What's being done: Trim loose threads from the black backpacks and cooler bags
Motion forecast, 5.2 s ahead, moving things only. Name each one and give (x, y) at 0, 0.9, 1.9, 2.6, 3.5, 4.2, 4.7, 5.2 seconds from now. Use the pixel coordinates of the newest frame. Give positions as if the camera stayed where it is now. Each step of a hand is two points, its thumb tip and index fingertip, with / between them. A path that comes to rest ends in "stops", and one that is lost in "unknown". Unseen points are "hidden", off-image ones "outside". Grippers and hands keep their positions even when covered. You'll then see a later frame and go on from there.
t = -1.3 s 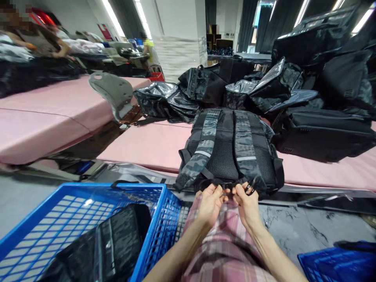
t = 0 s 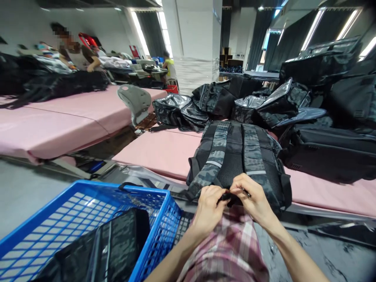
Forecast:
small thread snips: (246, 193) (234, 182) (241, 191) (239, 186) (237, 186) (246, 188) (242, 188) (248, 187)
left hand: (228, 199)/(233, 196) (227, 183)/(229, 189) (233, 195)/(236, 196) (231, 185)/(231, 191) (235, 187)/(235, 192) (234, 186)/(230, 186) (234, 186)/(231, 186) (236, 188)/(235, 189)
right hand: (234, 190)/(230, 194) (239, 187)/(238, 182) (231, 191)/(230, 194) (246, 191)/(245, 186) (243, 190)/(242, 185) (252, 193)/(250, 189) (250, 194)/(248, 188) (253, 190)/(252, 185)

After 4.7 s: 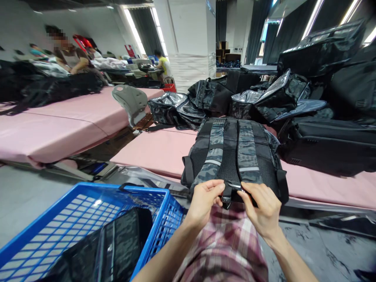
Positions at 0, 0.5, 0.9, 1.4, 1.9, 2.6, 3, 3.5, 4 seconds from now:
small thread snips: (236, 186) (243, 185) (240, 188) (256, 189) (265, 195) (253, 199) (244, 199) (234, 188) (276, 200)
left hand: (227, 185)/(225, 184) (229, 187)/(229, 188) (230, 187)/(229, 190) (213, 190)/(216, 190) (230, 201)/(232, 195) (227, 203)/(228, 192) (218, 183)/(218, 196) (223, 187)/(223, 196) (203, 183)/(197, 174)
right hand: (244, 192)/(242, 187) (247, 188)/(246, 183) (245, 189)/(244, 186) (254, 191)/(252, 188) (256, 194)/(256, 188) (246, 195)/(244, 194) (246, 204)/(244, 198) (243, 189)/(241, 188) (268, 197)/(268, 189)

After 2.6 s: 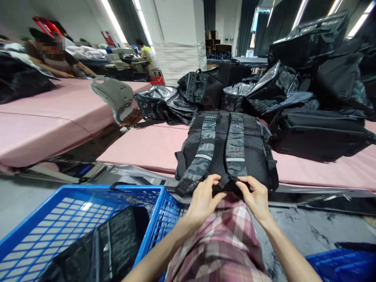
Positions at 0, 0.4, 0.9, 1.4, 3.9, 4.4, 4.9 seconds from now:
black and gray camouflage backpack: (225, 152) (226, 151) (226, 151) (224, 154) (213, 171) (216, 172) (218, 172)
small thread snips: (246, 185) (237, 185) (227, 176) (267, 184) (247, 139) (249, 138) (241, 138)
left hand: (221, 191)/(222, 180) (212, 172)/(212, 184) (217, 175)/(217, 184) (198, 174)/(191, 166) unknown
right hand: (239, 182)/(237, 181) (239, 189)/(237, 184) (236, 176)/(234, 175) (260, 182)/(259, 175) (251, 141)/(250, 139) (251, 139)/(251, 139) (240, 138)/(240, 137)

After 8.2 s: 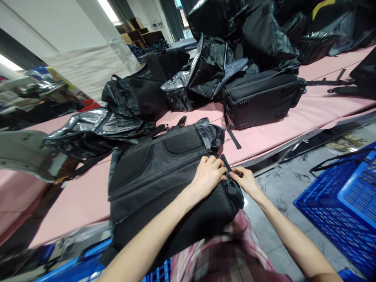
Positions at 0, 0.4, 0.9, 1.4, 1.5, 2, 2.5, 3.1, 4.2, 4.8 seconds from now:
black and gray camouflage backpack: (170, 188) (175, 183) (177, 182) (179, 183) (180, 183) (177, 185) (177, 182) (172, 187) stops
small thread snips: (236, 172) (234, 170) (231, 164) (235, 163) (232, 161) (214, 152) (232, 147) (257, 185) (242, 196) (237, 195)
left hand: (226, 177)/(223, 173) (221, 161)/(218, 163) (223, 159)/(218, 161) (220, 177)/(219, 178) (209, 161)/(209, 159) (205, 153)/(205, 157) (218, 166)/(218, 173) (233, 181)/(229, 182) (231, 180)/(227, 184) (231, 180)/(228, 185)
right hand: (231, 173)/(229, 173) (235, 173)/(236, 167) (230, 168)/(229, 165) (237, 165)/(234, 162) (235, 162)/(232, 160) (218, 153)/(216, 149) (230, 152)/(229, 149) (246, 185)/(247, 177) (243, 196)/(242, 195) (241, 195)/(239, 195)

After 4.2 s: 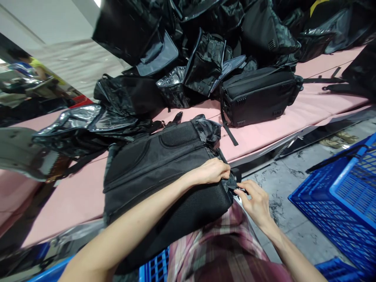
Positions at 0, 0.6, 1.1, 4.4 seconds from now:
black and gray camouflage backpack: (167, 184) (167, 184) (167, 182) (93, 231)
small thread snips: (237, 190) (233, 188) (229, 181) (155, 165)
left hand: (227, 174)/(223, 179) (227, 174)/(224, 179) (226, 170)/(229, 167) (19, 240)/(75, 227)
right hand: (238, 190)/(237, 188) (236, 189)/(235, 189) (233, 182)/(231, 180) (150, 175)/(150, 176)

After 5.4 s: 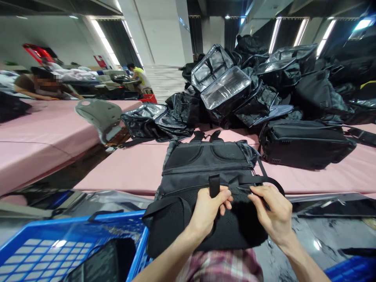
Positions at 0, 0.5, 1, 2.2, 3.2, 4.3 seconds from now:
left hand: (232, 188)/(231, 196) (232, 188)/(231, 196) (235, 194)/(234, 203) (234, 187)/(233, 188) (239, 188)/(236, 197) (235, 191)/(235, 191)
right hand: (254, 195)/(251, 192) (253, 196)/(251, 192) (249, 196)/(247, 191) (254, 192)/(252, 187) (253, 193)/(250, 189) (244, 191)/(245, 183)

